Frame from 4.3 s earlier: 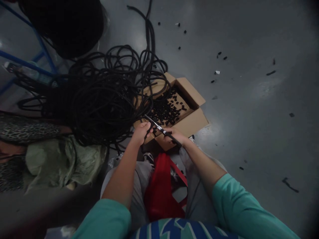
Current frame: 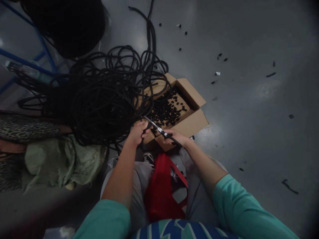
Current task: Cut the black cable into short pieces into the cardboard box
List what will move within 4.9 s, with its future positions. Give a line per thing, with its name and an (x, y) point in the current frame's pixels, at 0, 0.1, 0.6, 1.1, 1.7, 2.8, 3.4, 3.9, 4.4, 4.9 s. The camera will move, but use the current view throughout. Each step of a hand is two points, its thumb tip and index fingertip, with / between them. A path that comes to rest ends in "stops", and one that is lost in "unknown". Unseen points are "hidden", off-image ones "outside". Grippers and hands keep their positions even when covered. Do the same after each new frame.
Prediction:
black-handled scissors: (162, 132) (162, 132) (168, 125) (173, 124) (180, 135) outside outside hidden outside outside
long black cable: (148, 128) (148, 128) (147, 129) (137, 128) (80, 151) outside hidden hidden hidden hidden
left hand: (151, 121)/(151, 127) (152, 122)/(152, 127) (152, 123)/(154, 119) (140, 116)/(139, 116) (75, 134)/(86, 143) unknown
right hand: (164, 143)/(158, 136) (163, 143)/(158, 135) (165, 134)/(164, 129) (167, 128)/(168, 126) (172, 138)/(175, 135) outside outside unknown

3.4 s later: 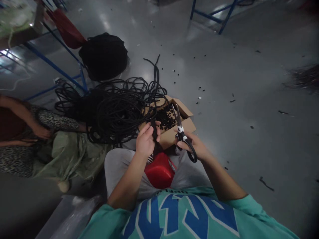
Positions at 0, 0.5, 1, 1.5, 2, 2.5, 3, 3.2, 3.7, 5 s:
black-handled scissors: (182, 133) (176, 123) (180, 125) (179, 140) (180, 144) stops
long black cable: (154, 130) (160, 133) (162, 132) (160, 131) (162, 134) (163, 135) (162, 134) (162, 135) (163, 134) (161, 132)
left hand: (154, 127)/(160, 124) (161, 129)/(165, 127) (165, 132)/(162, 129) (164, 133)/(162, 129) (169, 136)/(166, 134) (168, 138)/(169, 137) (167, 137)/(167, 136) (169, 138)/(166, 134) (169, 136)/(168, 134) (166, 132)/(164, 130)
right hand: (177, 143)/(174, 131) (166, 135)/(168, 120) (174, 135)/(174, 125) (182, 152)/(174, 136) (180, 157)/(171, 138) (177, 158)/(170, 142) (176, 156)/(168, 145) (176, 155)/(168, 145) (179, 155)/(170, 142) (178, 156)/(169, 142)

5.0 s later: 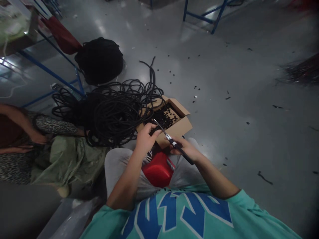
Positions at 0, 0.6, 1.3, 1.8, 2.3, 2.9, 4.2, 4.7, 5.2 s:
black-handled scissors: (171, 140) (172, 140) (172, 139) (171, 139) (170, 136) (170, 137) (170, 137) (170, 136) (169, 134)
left hand: (159, 131)/(157, 129) (163, 133)/(160, 133) (161, 134)/(161, 131) (162, 130)/(160, 135) (160, 131)/(161, 130) (161, 130)/(162, 131) (157, 128)/(157, 124) (159, 129)/(160, 125) (159, 129)/(160, 127)
right hand: (171, 153)/(163, 140) (173, 152)/(164, 139) (172, 152)/(164, 137) (171, 150)/(164, 139) (170, 146)/(163, 135) (170, 146)/(164, 138) (171, 147)/(165, 135) (170, 146)/(164, 137) (169, 144)/(162, 134)

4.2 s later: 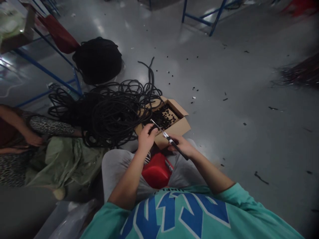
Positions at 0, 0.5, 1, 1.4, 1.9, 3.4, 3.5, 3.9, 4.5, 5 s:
black-handled scissors: (168, 138) (168, 137) (167, 135) (166, 135) (167, 137) (166, 136) (166, 136) (167, 134) (163, 122) (159, 122)
long black cable: (152, 129) (154, 129) (155, 130) (154, 135) (151, 135) (151, 128) (151, 128) (152, 126) (149, 115) (147, 117)
left hand: (155, 129)/(155, 126) (157, 130)/(158, 126) (157, 130)/(159, 129) (159, 128)/(158, 132) (155, 125)/(157, 132) (155, 129)/(155, 126) (155, 129)/(155, 126) (156, 127)/(155, 125) (151, 115)/(153, 114) (151, 116)/(150, 116)
right hand: (169, 149)/(163, 137) (168, 148)/(162, 139) (167, 146)/(161, 136) (167, 145)/(161, 136) (167, 147)/(160, 140) (166, 146)/(161, 136) (166, 146)/(162, 136) (168, 143)/(164, 137) (163, 129)/(160, 123) (159, 128)/(157, 122)

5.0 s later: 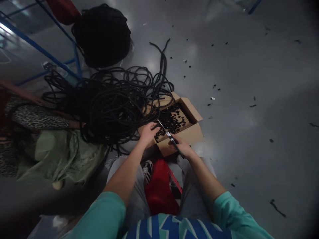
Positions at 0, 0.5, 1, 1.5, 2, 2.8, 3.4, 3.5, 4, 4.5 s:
left hand: (160, 128)/(159, 126) (159, 130)/(158, 127) (161, 132)/(160, 128) (160, 131)/(161, 128) (161, 129)/(162, 133) (162, 130)/(161, 132) (161, 132)/(159, 129) stops

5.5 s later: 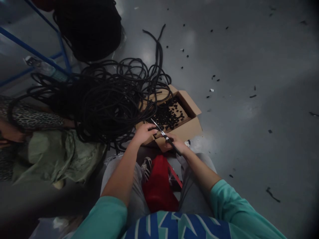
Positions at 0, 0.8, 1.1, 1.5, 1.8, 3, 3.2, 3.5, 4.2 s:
long black cable: (152, 128) (150, 131) (150, 129) (151, 126) (152, 126) (156, 132) (156, 133) (156, 133) (153, 125)
left hand: (157, 131)/(159, 128) (154, 126)/(154, 122) (155, 125)/(154, 122) (158, 127)/(155, 125) (158, 126)/(157, 126) (161, 127)/(160, 129) (162, 127)/(161, 130) (162, 128)/(160, 132) (158, 128)/(157, 126)
right hand: (165, 146)/(160, 137) (168, 143)/(164, 134) (167, 147)/(162, 134) (166, 143)/(163, 133) (166, 143)/(163, 133) (164, 142)/(161, 131) (164, 142)/(161, 130) (165, 143)/(161, 132) (168, 142)/(163, 134)

